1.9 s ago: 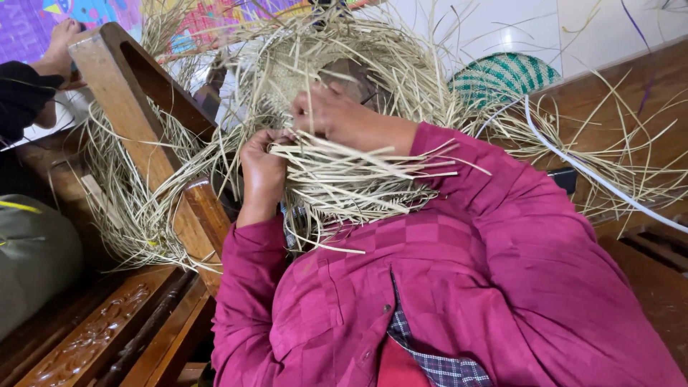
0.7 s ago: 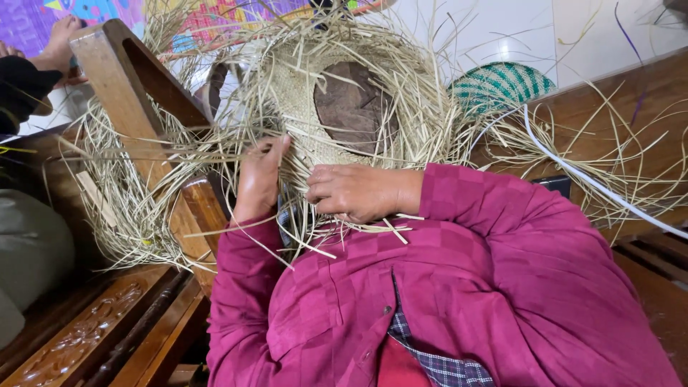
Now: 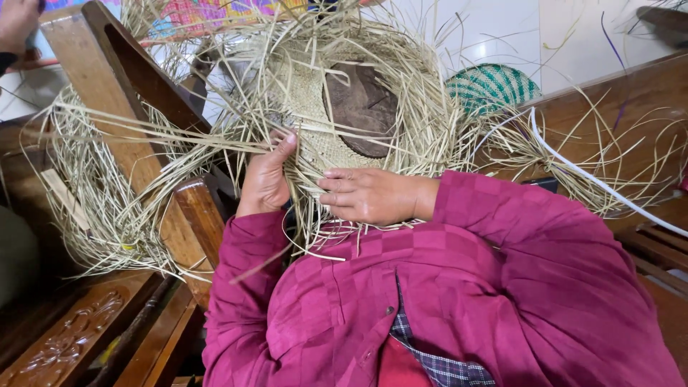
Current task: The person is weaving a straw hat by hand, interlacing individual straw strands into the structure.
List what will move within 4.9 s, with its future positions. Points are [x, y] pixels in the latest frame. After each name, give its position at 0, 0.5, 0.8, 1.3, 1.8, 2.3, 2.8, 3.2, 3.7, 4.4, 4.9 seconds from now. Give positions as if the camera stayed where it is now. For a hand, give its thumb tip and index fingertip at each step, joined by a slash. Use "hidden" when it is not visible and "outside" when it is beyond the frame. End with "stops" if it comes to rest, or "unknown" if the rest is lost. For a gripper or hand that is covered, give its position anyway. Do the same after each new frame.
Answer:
partly woven straw hat: [342, 118] [338, 116] [340, 113] [336, 114] [334, 116] [341, 124] [342, 128] [343, 129] [339, 134] [338, 129] [333, 130]
left hand: [292, 134]/[283, 126] [301, 134]/[292, 135] [303, 137]/[295, 129] [295, 145]/[295, 146] [299, 151]/[305, 144] [288, 140]/[288, 150] [289, 170]/[286, 171] [280, 183]/[280, 172] [280, 184]/[283, 180] [272, 179]/[280, 181] [274, 182]/[282, 182]
right hand: [338, 213]/[333, 209] [349, 179]/[321, 172] [308, 143]/[301, 138] [294, 143]/[300, 133] [290, 150]/[300, 138] [270, 240]/[272, 231] [274, 274]/[275, 265] [274, 282]/[276, 274] [273, 285]/[274, 279] [305, 166]/[282, 165] [276, 165]/[287, 163]

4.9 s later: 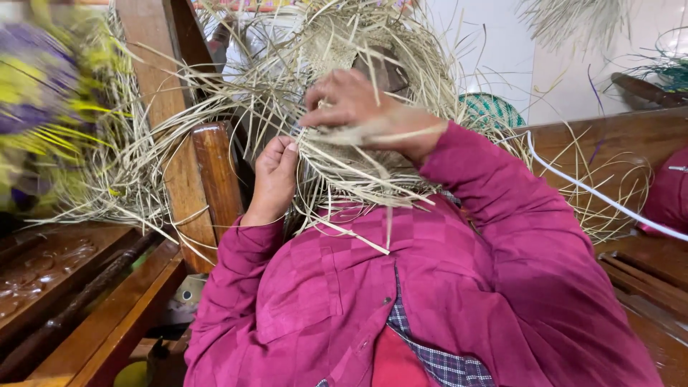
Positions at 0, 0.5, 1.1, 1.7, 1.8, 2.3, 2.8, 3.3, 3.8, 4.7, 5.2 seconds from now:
left hand: [293, 144]/[300, 146] [291, 148]/[297, 148] [291, 140]/[297, 143] [295, 142]/[299, 147] [294, 141]/[299, 146] [293, 139]/[295, 143] [300, 134]/[300, 132] [293, 135]/[293, 133] [307, 127]/[306, 125] [305, 122]/[307, 129] [300, 133]/[305, 129]
right hand: [301, 124]/[311, 127] [293, 138]/[289, 141] [301, 150]/[304, 146] [291, 137]/[293, 130] [296, 142]/[302, 138] [281, 137]/[291, 127] [298, 137]/[298, 124] [290, 132]/[303, 128] [308, 124]/[304, 118] [298, 139]/[300, 124] [291, 122]/[294, 114]

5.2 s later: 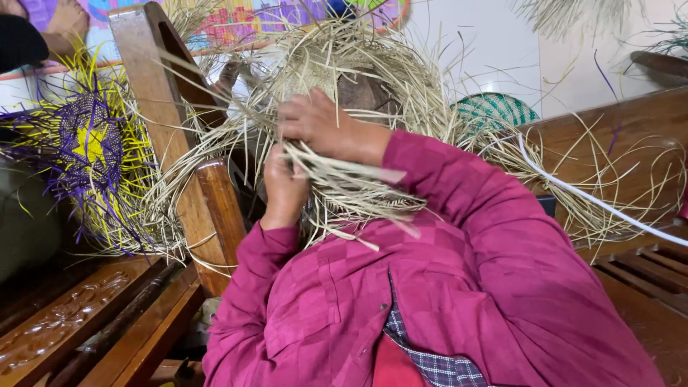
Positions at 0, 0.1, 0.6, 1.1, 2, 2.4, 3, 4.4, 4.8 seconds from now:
left hand: [295, 156]/[299, 152] [302, 160]/[302, 154] [294, 147]/[297, 145] [292, 144]/[296, 145] [300, 135]/[298, 132] [305, 131]/[305, 131] [303, 134]/[308, 143] [305, 128]/[304, 130] [310, 123]/[315, 123]
right hand: [283, 147]/[285, 140] [280, 145]/[277, 135] [291, 141]/[299, 136] [287, 145]/[291, 138] [300, 136]/[312, 133] [295, 127]/[302, 128] [298, 134]/[307, 129] [312, 132]/[310, 127] [305, 120]/[309, 110]

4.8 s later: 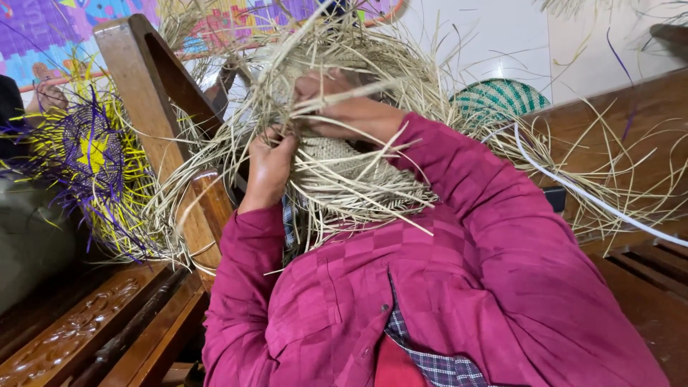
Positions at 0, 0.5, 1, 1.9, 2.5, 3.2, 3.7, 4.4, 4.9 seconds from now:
left hand: [299, 131]/[304, 131] [292, 130]/[292, 134] [294, 138]/[293, 129] [235, 139]/[256, 140] [291, 174]/[292, 173] [291, 163]/[294, 173] [292, 167]/[296, 177] [297, 149]/[288, 152] [242, 103]/[240, 107]
right hand: [296, 127]/[299, 117] [307, 141]/[295, 133] [299, 126]/[284, 114] [347, 180]/[331, 170] [350, 186]/[334, 178] [374, 175]/[366, 174] [379, 170]/[375, 168] stops

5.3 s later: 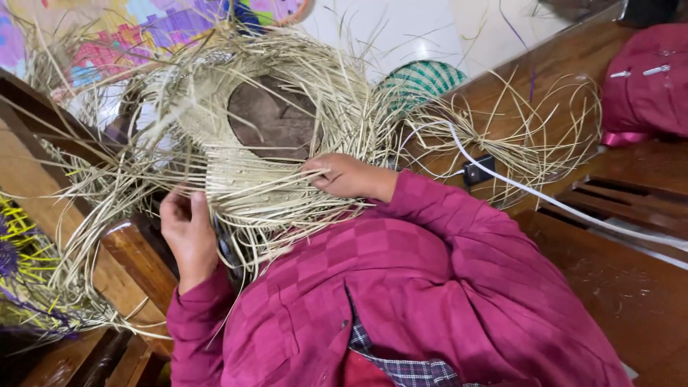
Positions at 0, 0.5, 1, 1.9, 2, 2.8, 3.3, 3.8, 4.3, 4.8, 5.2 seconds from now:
single straw strand: hidden hidden hidden hidden hidden hidden [520, 131] [505, 62] [297, 149] [182, 203] [56, 224]
left hand: [197, 192]/[179, 187] [207, 193]/[213, 198] [214, 193]/[221, 199] [204, 193]/[209, 208] [201, 194]/[204, 212] [204, 193]/[204, 211] [194, 191]/[199, 216] [168, 219]/[143, 206] [297, 158]/[294, 153] [166, 219]/[178, 223] [67, 234]/[86, 229]
right hand: [310, 181]/[302, 175] [325, 180]/[321, 175] [322, 167]/[326, 164] [412, 198]/[414, 187] [438, 187]/[439, 190] [494, 205]/[495, 192] [513, 154]/[507, 145] [513, 62]/[507, 65] [297, 137]/[302, 145] [406, 47]/[402, 52] [422, 198]/[437, 201]

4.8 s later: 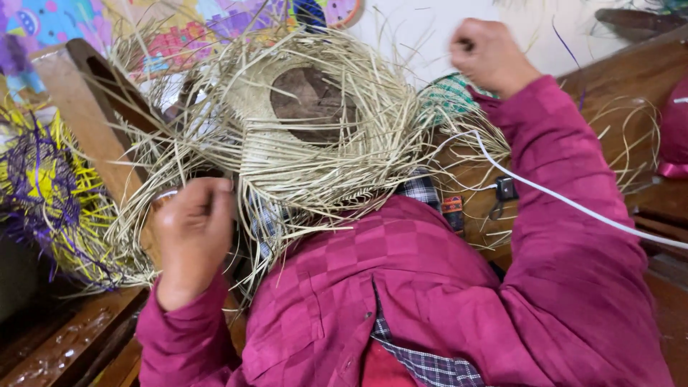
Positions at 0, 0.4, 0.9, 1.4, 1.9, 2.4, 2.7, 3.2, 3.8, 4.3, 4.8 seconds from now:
partly woven straw hat: [303, 120] [303, 120] [303, 120] [294, 124] [283, 126] [285, 130] stops
single straw strand: [234, 177] [136, 176] [257, 173] [220, 205] [200, 241] [225, 186] [228, 187] [203, 215] [189, 215] [262, 208] [237, 213]
left hand: [222, 187]/[231, 192] [143, 186]/[158, 185] [254, 181]/[256, 181] [197, 246]/[205, 244] [166, 308]/[173, 297] [225, 193]/[227, 181] [224, 195]/[230, 188] [135, 254]/[141, 243] [90, 277]/[95, 260] [263, 209]/[268, 209] [202, 220]/[204, 222]
right hand: [457, 55]/[453, 60] [456, 205]/[471, 210] [265, 179]/[261, 166] [273, 122]/[274, 135] [250, 144]/[256, 142] [231, 186]/[237, 183] [230, 187]/[239, 194] [286, 176]/[296, 179] [291, 165]/[294, 170] [264, 208]/[259, 198] [284, 208]/[291, 210]

